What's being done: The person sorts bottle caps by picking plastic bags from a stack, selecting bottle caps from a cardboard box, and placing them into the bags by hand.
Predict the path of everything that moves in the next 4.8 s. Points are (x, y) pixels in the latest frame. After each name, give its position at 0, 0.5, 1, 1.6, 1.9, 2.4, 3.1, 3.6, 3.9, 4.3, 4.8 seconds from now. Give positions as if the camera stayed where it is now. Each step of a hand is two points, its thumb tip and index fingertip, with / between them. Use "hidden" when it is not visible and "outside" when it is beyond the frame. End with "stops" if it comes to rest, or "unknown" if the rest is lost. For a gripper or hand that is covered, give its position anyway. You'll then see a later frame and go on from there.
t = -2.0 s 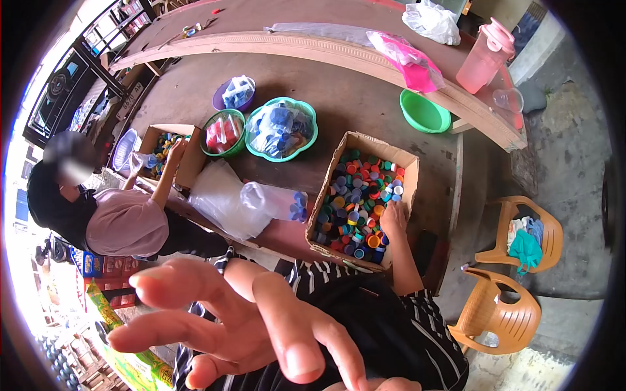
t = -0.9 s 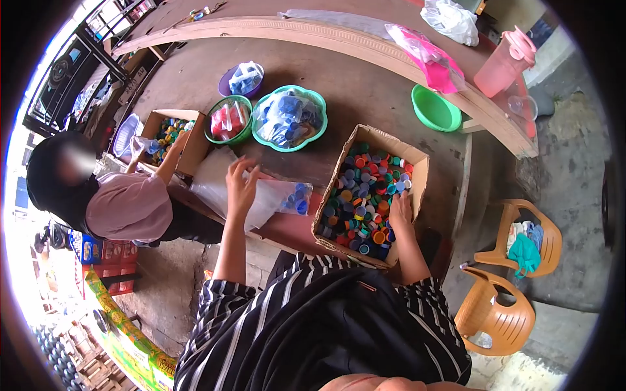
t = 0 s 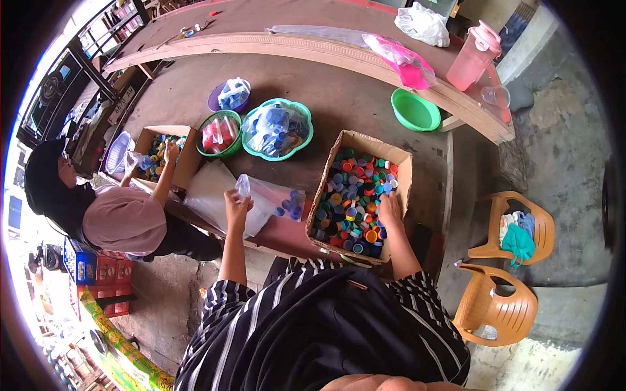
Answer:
clear plastic bag of blue caps: (272, 198) (286, 197) (310, 201) (315, 194) (325, 193) (317, 196) (306, 205) (295, 208) (294, 207) (297, 202) (298, 196)
dark blue bottle cap: hidden (370, 197) (308, 201) hidden hidden hidden hidden hidden hidden hidden hidden
left hand: (248, 195)/(239, 190) (281, 186)/(280, 183) (299, 204)/(304, 184) (301, 203)/(304, 181) (313, 208)/(315, 186) (317, 218)/(316, 192) (304, 220)/(303, 195) (282, 213)/(285, 195) (284, 210)/(286, 192) (283, 208)/(287, 190) (285, 205)/(288, 186)
right hand: (379, 205)/(381, 198) (367, 201)/(372, 193) (318, 199)/(318, 185) (356, 226)/(351, 223) (349, 207)/(346, 203) (355, 207)/(357, 204) (319, 206)/(315, 195) (382, 229)/(379, 225) (375, 219)/(376, 212) (377, 218)/(374, 218) (370, 229)/(369, 220)

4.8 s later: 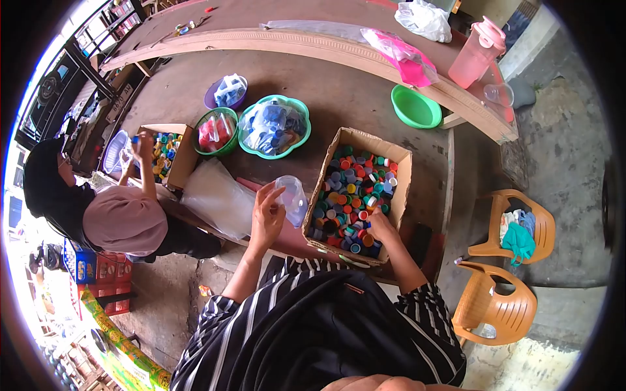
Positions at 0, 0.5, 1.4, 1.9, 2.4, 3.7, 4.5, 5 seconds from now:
clear plastic bag of blue caps: (291, 199) (293, 203) (324, 209) (324, 209) (316, 196) (335, 218) (297, 198) (306, 210)
dark blue bottle cap: hidden hidden (338, 223) (351, 214) (322, 192) hidden hidden hidden
left hand: (280, 206)/(283, 187) (283, 211)/(286, 191) (330, 237)/(333, 217) (330, 229)/(330, 212) (312, 211)/(313, 188) (339, 254)/(343, 227) (302, 239)/(306, 218) (289, 243)/(299, 227)
right hand: (369, 229)/(368, 219) (356, 232)/(359, 219) (332, 232)/(334, 222) (345, 221)/(347, 211) (317, 201)/(324, 183) (331, 199)/(331, 188) (366, 246)/(366, 240) (343, 194)/(342, 178)

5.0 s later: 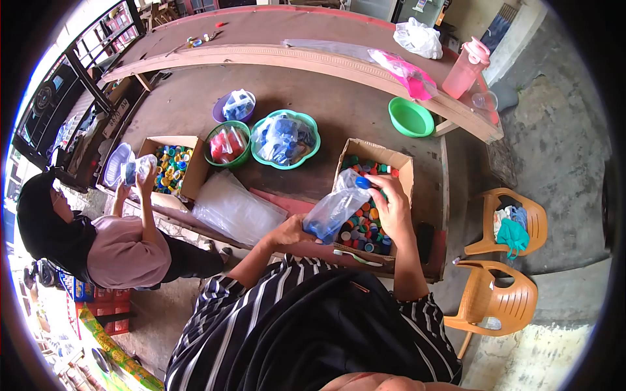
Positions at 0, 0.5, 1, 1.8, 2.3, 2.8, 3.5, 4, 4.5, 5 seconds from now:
clear plastic bag of blue caps: (335, 207) (323, 197) (326, 185) (297, 201) (271, 216) (272, 219) (285, 184) (276, 207) (279, 217) (277, 221)
left hand: (316, 242)/(325, 226) (311, 237)/(328, 218) (313, 226)/(327, 211) (293, 220)/(300, 216) (260, 224)/(262, 223) (260, 226)/(265, 222) (276, 198)/(280, 202) (251, 215)/(269, 223) (255, 236)/(262, 234) (258, 238)/(259, 237)
right hand: (372, 188)/(371, 175) (334, 169)/(332, 160) (335, 172)/(356, 139) (313, 178)/(318, 170) (348, 180)/(358, 165) (286, 204)/(284, 197) (307, 168)/(307, 168) (269, 237)/(273, 228) (301, 236)/(301, 235) (278, 250)/(281, 247)

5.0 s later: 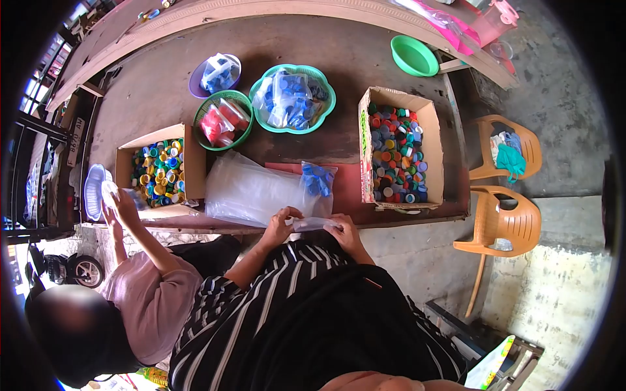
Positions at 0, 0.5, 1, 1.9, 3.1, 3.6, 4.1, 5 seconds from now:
clear plastic bag of blue caps: (316, 195) (318, 199) (319, 200) (320, 193) (322, 179) (328, 156) (298, 98) (302, 97)
left hand: (300, 221)/(301, 218) (303, 218)/(294, 214) (305, 227)/(302, 222) (306, 212)/(303, 208) (320, 189)/(321, 181) (326, 162)/(322, 146) (326, 95)/(314, 89) (315, 93)/(304, 77)
right hand: (326, 227)/(328, 222) (331, 220)/(336, 219) (328, 230)/(331, 225) (331, 214)/(333, 209) (333, 190)/(338, 182) (343, 146)/(347, 135) (366, 151)/(372, 134) (366, 150)/(372, 134)

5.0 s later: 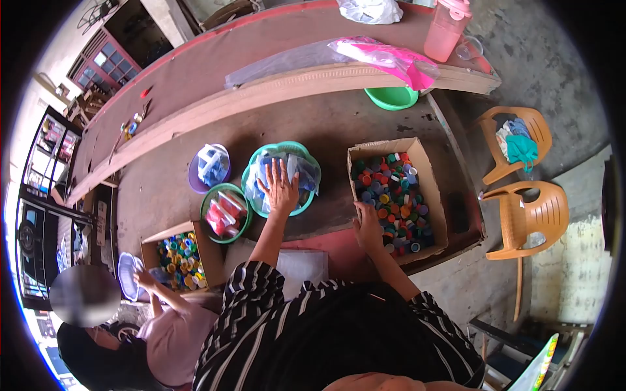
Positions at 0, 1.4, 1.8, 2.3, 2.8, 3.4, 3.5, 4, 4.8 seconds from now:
clear plastic bag: hidden (295, 262) (317, 263) (345, 253) (361, 247) (375, 245) (377, 243) (378, 243) (372, 241)
left hand: (295, 175)/(282, 161) (295, 265)/(294, 259) (338, 274)/(326, 269) (341, 260)/(339, 260) (352, 251)/(357, 240) (364, 250)/(368, 233) (366, 248)/(370, 231) (368, 247)/(374, 229) (356, 248)/(363, 225)
right hand: (357, 219)/(358, 202) (324, 274)/(325, 267) (335, 271)/(339, 264) (368, 249)/(375, 246) (411, 225)/(409, 223) (410, 227)/(411, 220) (411, 226)/(411, 221) (412, 221)/(412, 217) (418, 235)/(417, 234)

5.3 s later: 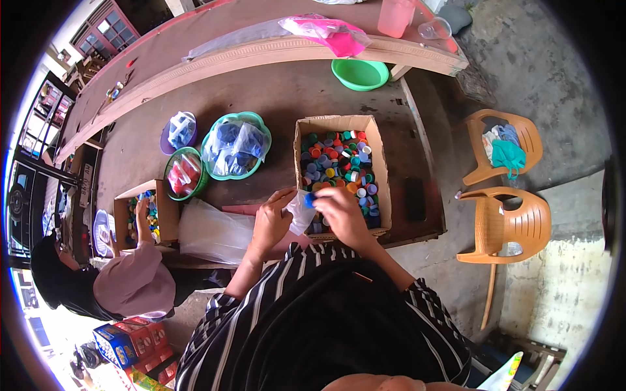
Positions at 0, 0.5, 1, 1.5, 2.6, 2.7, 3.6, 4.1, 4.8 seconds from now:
clear plastic bag: (298, 212) (299, 210) (298, 217) (298, 218) (281, 206) (282, 205) (280, 193) (285, 206) (303, 208)
blue bottle cap: hidden hidden hidden hidden hidden hidden hidden (355, 210) (312, 198)
left hand: (284, 213)/(294, 192) (281, 215)/(292, 195) (281, 220)/(292, 200) (282, 222)/(293, 202) (265, 211)/(274, 189) (266, 211)/(275, 189) (261, 210)/(268, 188) (277, 225)/(275, 202) (301, 223)/(294, 198)
right hand: (320, 208)/(318, 202) (363, 211)/(365, 212) (361, 212)/(360, 208) (325, 205)/(324, 195) (359, 200)/(359, 192) (357, 194)/(357, 188) (368, 210)/(367, 207) (359, 207)/(355, 202) (319, 201)/(315, 191)

